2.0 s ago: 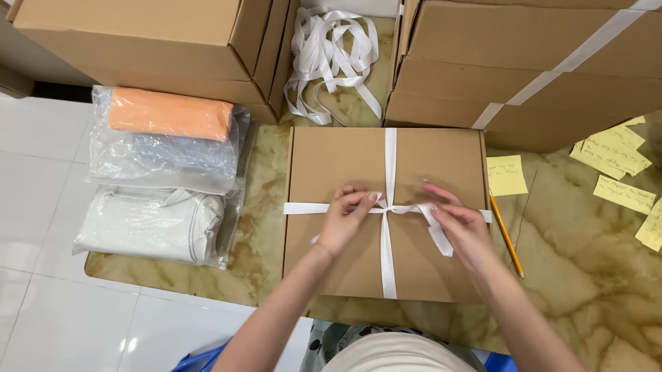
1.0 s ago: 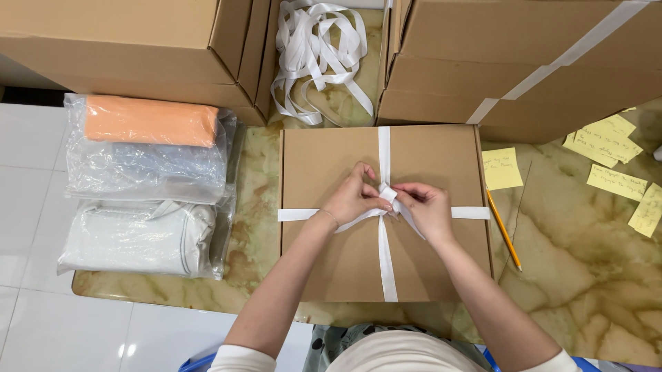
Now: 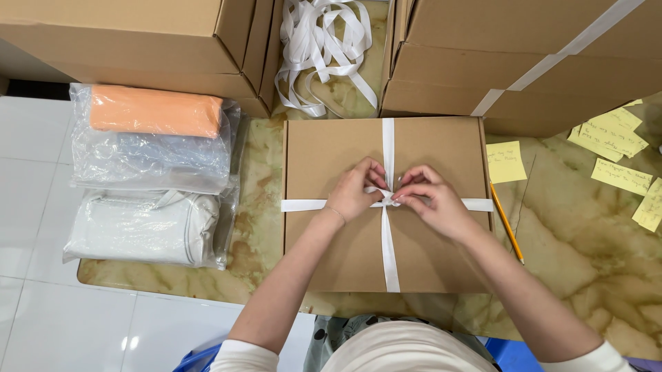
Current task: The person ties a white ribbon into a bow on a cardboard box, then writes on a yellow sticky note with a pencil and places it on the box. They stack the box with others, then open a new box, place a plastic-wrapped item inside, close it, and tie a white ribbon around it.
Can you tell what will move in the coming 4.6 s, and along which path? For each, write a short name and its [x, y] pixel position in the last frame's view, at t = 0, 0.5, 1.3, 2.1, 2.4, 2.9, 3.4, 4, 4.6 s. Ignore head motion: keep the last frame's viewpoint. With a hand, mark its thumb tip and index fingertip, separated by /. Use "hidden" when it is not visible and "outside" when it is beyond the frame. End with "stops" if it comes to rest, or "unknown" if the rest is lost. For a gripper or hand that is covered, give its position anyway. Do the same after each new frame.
left hand: [380, 196]/[382, 174] [387, 194]/[378, 181] [356, 196]/[358, 199] [376, 194]/[362, 165] [373, 203]/[372, 198] [381, 192]/[376, 182] [404, 224]/[399, 221] [386, 227]/[381, 225] [398, 246]/[393, 241]
right hand: [397, 198]/[395, 196] [400, 199]/[394, 195] [424, 208]/[419, 208] [423, 224]/[428, 210] [418, 231]/[418, 228] [421, 227]/[436, 211] [421, 223]/[424, 217] [407, 224]/[417, 202] [418, 208]/[417, 199]

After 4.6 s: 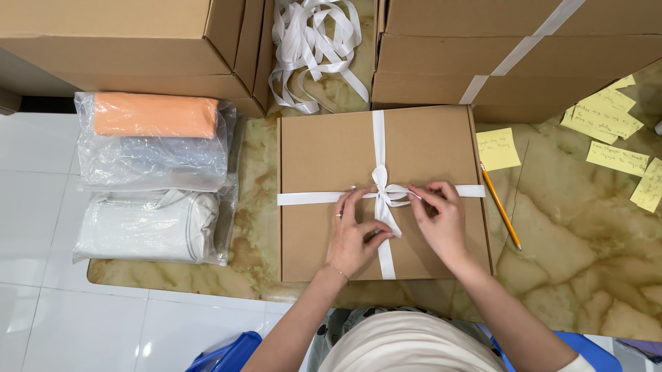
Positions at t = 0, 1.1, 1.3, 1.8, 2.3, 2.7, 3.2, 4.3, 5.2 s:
left hand: [393, 234]/[387, 230] [349, 204]/[352, 209] [341, 206]/[342, 211] [383, 164]/[365, 165] [359, 180]/[355, 185] [352, 182]/[350, 184] [319, 186]/[317, 168] [382, 215]/[383, 194] [370, 165]/[366, 163]
right hand: [411, 197]/[409, 188] [389, 231]/[393, 205] [387, 230]/[393, 206] [400, 205]/[415, 197] [405, 195]/[415, 205] [411, 194]/[417, 205] [425, 227]/[429, 226] [399, 224]/[406, 228] [409, 205]/[417, 212]

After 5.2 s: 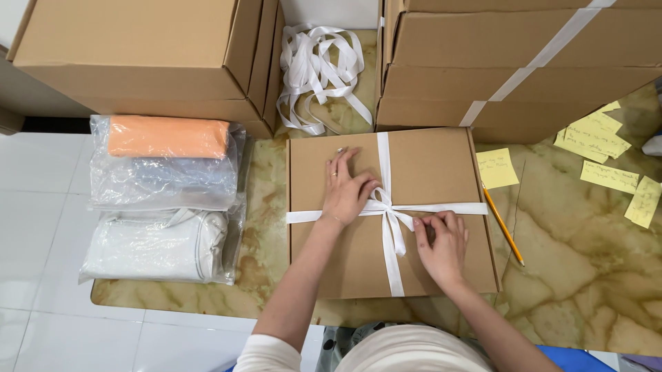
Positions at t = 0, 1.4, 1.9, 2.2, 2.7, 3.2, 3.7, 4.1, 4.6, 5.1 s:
brown cardboard box: [388, 212] [388, 212] [388, 212] [388, 220] [362, 235] stops
white ribbon: [388, 209] [387, 213] [389, 209] [388, 209] [361, 224] stops
yellow pencil: [503, 224] [503, 224] [503, 224] [503, 224] [503, 224] [500, 225] [489, 165] [487, 174] [549, 231] [569, 232]
yellow sticky note pad: [496, 168] [496, 168] [496, 168] [496, 168] [496, 168] [496, 168] [485, 173] [506, 175] [526, 221] [532, 215]
left hand: [378, 184]/[373, 182] [363, 198]/[361, 196] [260, 245]/[267, 237] [278, 272]/[296, 258] [257, 281]/[269, 273] [259, 275]/[245, 261] [395, 252]/[405, 240] [433, 230]/[443, 220] [542, 231]/[541, 227] [540, 245]/[553, 235]
right hand: [416, 222]/[424, 229] [420, 215]/[426, 224] [508, 233]/[516, 226] [491, 237]/[482, 241] [455, 257]/[447, 255] [504, 241]/[511, 240] [474, 180]/[491, 167] [488, 181]/[497, 170] [539, 237]/[531, 228] [558, 238]/[549, 233]

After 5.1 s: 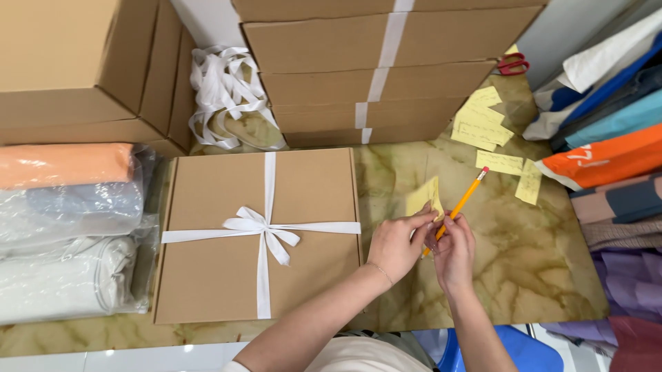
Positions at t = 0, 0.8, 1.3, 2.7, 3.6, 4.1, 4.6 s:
yellow pencil: [455, 212] [443, 207] [435, 205] [420, 230] [361, 278] [353, 259] [346, 257]
yellow sticky note pad: [425, 200] [407, 196] [421, 209] [398, 191] stops
narrow yellow sticky note: hidden hidden hidden [370, 235] [329, 282] stops
left hand: [426, 226]/[437, 216] [416, 222]/[426, 212] [417, 220]/[422, 216] [346, 238]/[346, 243] [305, 290]/[300, 292] [306, 281]/[297, 287] [308, 279]/[298, 287]
right hand: [447, 218]/[442, 215] [432, 212]/[427, 218] [428, 213]/[422, 217] [402, 235]/[416, 220] [359, 286]/[359, 282] [353, 272]/[358, 266] [350, 268]/[357, 266]

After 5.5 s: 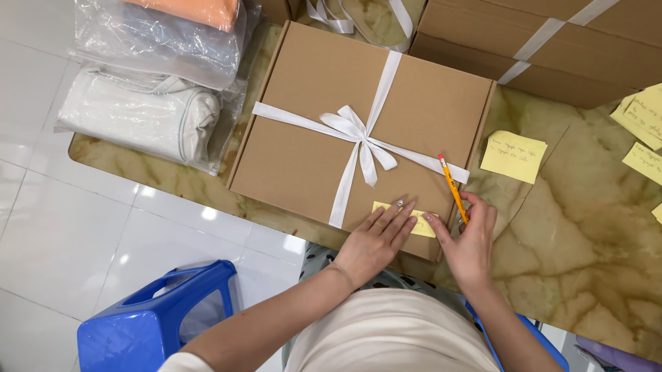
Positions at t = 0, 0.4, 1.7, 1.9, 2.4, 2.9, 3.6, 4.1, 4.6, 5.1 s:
yellow pencil: [453, 190] [453, 191] [580, 233] [551, 211] [457, 210] [458, 222] [459, 209] stops
narrow yellow sticky note: [404, 219] [405, 219] [414, 203] [414, 199] [402, 200] [411, 194] stops
left hand: [397, 232]/[414, 217] [384, 245]/[413, 222] [395, 204]/[397, 197] [397, 207]/[387, 185] [388, 211]/[381, 193] [387, 210]/[367, 184] stops
right hand: [427, 216]/[464, 194] [412, 219]/[462, 195] [575, 197]/[509, 221] [551, 179]/[472, 195] [421, 172]/[408, 171] [386, 192]/[401, 209] [395, 187]/[411, 210] [400, 185]/[415, 210] stops

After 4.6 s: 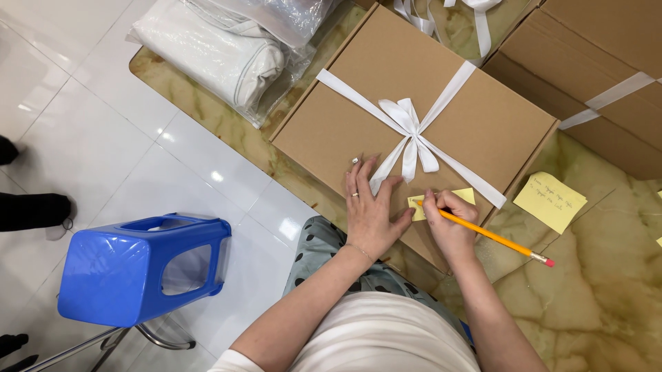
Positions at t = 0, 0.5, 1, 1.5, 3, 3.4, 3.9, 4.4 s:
narrow yellow sticky note: [441, 204] [441, 205] [440, 205] [439, 205] [426, 206] stops
left hand: [411, 211]/[398, 180] [411, 212]/[399, 181] [411, 212]/[399, 181] [410, 211]/[398, 181] [416, 214]/[402, 186] [416, 214]/[403, 186] [416, 213]/[403, 186] [417, 213]/[413, 191]
right hand: [430, 192]/[437, 220] [433, 193]/[439, 220] [436, 193]/[443, 219] [444, 192]/[450, 220] [429, 190]/[441, 216] [434, 190]/[444, 216] stops

